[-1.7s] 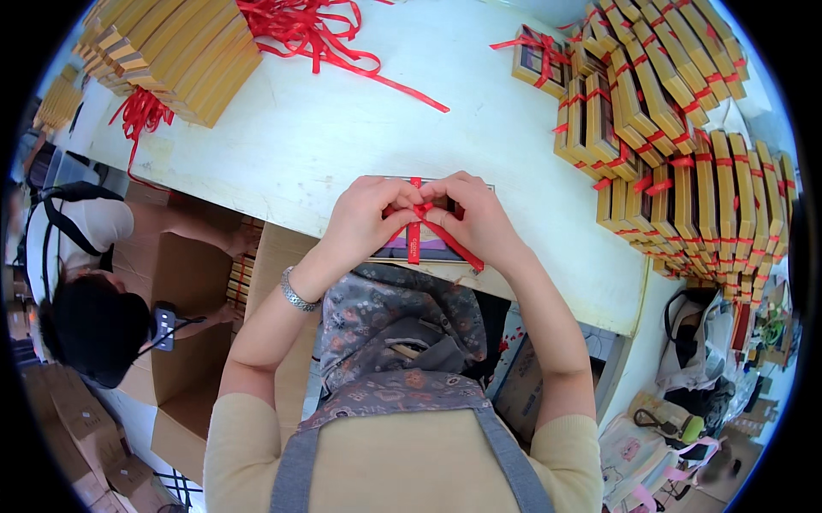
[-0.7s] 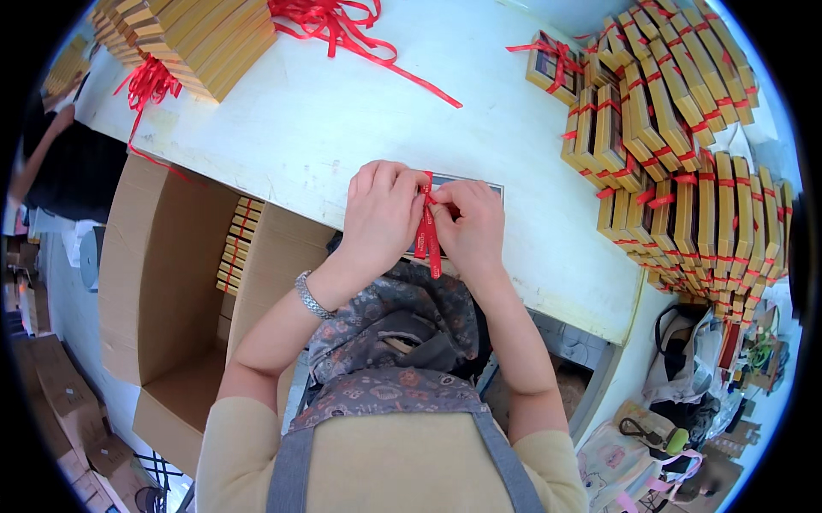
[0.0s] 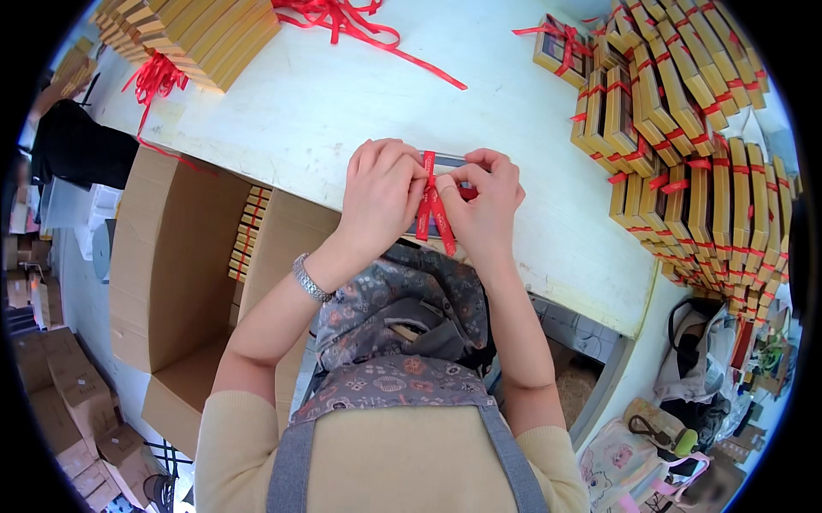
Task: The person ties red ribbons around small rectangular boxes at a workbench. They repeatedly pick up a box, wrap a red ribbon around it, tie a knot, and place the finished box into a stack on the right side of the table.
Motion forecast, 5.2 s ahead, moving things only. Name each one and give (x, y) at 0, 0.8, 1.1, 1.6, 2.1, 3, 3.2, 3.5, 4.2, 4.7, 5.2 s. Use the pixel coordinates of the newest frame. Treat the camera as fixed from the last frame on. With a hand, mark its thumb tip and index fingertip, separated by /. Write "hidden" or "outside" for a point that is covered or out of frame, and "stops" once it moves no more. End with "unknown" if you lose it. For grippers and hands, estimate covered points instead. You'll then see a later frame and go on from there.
gold gift box with window lid: (439, 198) (431, 195) (438, 198) (555, 24) (568, 36) stops
red ribbon: (430, 190) (424, 185) (425, 190) (558, 12) (577, 25) stops
red ribbon: (403, 54) (403, 54) (403, 54) (403, 54) (403, 54) (541, 121) (596, 162) (654, 221) (606, 377) (367, 160) (357, 144)
left hand: (415, 180)/(415, 176) (406, 180)/(401, 182) (366, 191)/(351, 153) unknown
right hand: (445, 183)/(454, 189) (443, 183)/(452, 185) (464, 207)/(493, 153) (532, 29)/(574, 33) (435, 56)/(444, 43) unknown

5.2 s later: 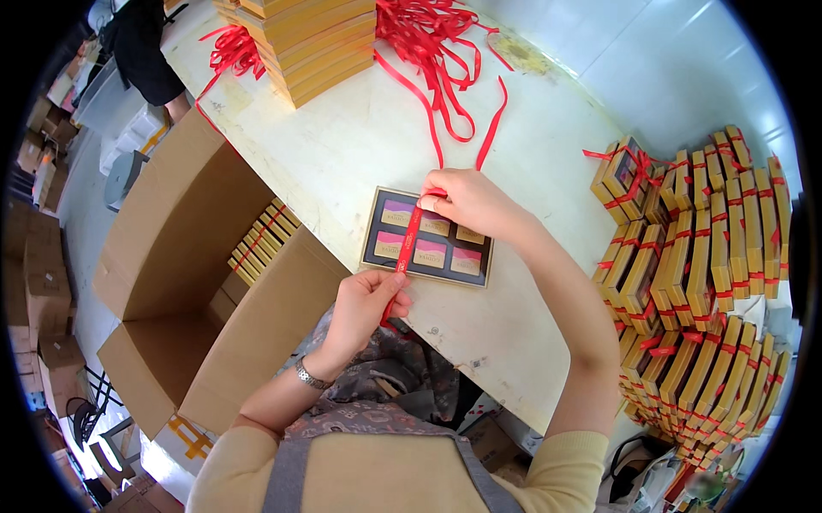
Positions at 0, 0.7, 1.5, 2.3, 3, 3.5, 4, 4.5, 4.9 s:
gold gift box with window lid: (428, 239) (355, 431) (373, 493) (377, 485) (378, 484) (380, 488) (371, 443) (437, 297) (468, 357)
red ribbon: (410, 240) (357, 444) (390, 481) (371, 463) (381, 462) (423, 455) (407, 443) (416, 272) (422, 293)
left hand: (399, 279)/(406, 289) (316, 427)/(334, 402) (325, 441)/(326, 445) (371, 454)/(366, 434) (371, 463)/(367, 457) (389, 485)/(391, 474) (335, 444)/(352, 408) (373, 242)/(371, 240) (358, 248)/(361, 238)
right hand: (427, 206)/(433, 200) (429, 423)/(427, 417) (392, 479)/(386, 475) (388, 469)/(379, 455) (405, 469)/(404, 464) (392, 454)/(386, 447) (398, 421)/(391, 414) (513, 322)/(510, 320) (507, 319)/(483, 283)

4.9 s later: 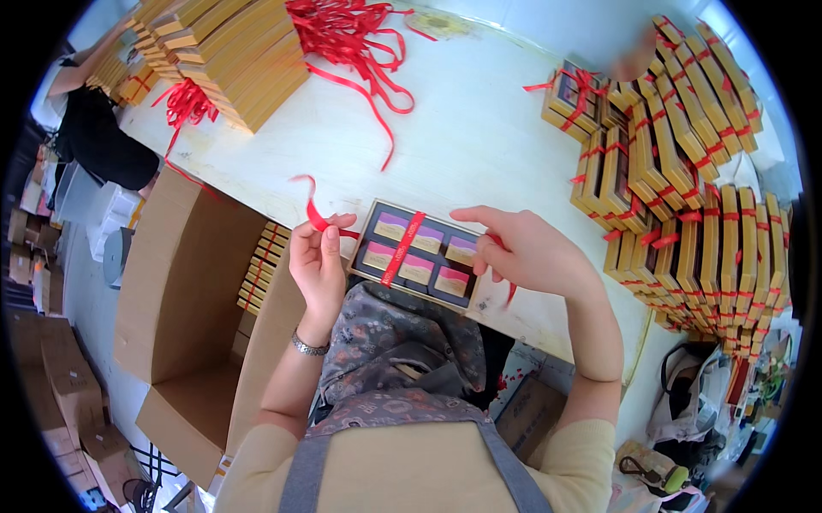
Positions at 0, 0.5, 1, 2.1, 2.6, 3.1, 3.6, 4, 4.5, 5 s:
gold gift box with window lid: (419, 254) (419, 254) (419, 254) (419, 254) (437, 262) (441, 264) (451, 266) (456, 268) (458, 276) (458, 276)
red ribbon: (403, 248) (474, 276) (456, 244) (424, 234) (426, 257) (426, 260) (429, 265) (431, 265) (438, 266) (446, 270)
left hand: (336, 228)/(337, 219) (438, 256)/(434, 245) (441, 219)/(449, 221) (390, 228)/(399, 226) (393, 252)/(404, 246) (381, 264)/(380, 257) (407, 295)/(408, 290) (413, 266)/(421, 258) (417, 277)/(431, 273) (438, 267)/(449, 225)
right hand: (490, 247)/(457, 222) (397, 226)/(381, 219) (472, 224)/(476, 218) (457, 202)/(446, 205) (450, 274)/(445, 266) (437, 276)/(444, 268) (431, 278)/(443, 273) (433, 274)/(444, 276) (457, 214)/(446, 206) (479, 206)/(466, 189)

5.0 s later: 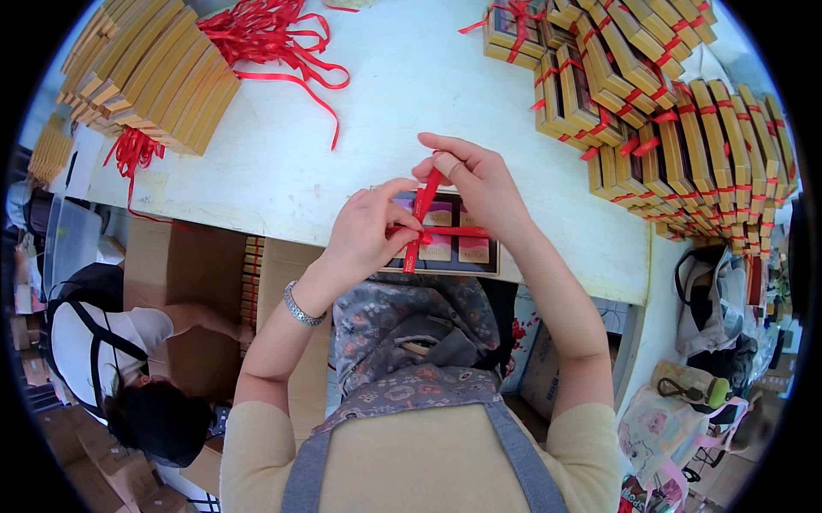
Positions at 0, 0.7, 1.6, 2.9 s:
left hand: (413, 230)/(412, 184) (407, 226)/(415, 216) (414, 228)/(415, 219) (410, 227)/(412, 209)
right hand: (438, 156)/(420, 143) (424, 246)/(431, 247) (429, 242)/(435, 239) (432, 222)/(435, 219)

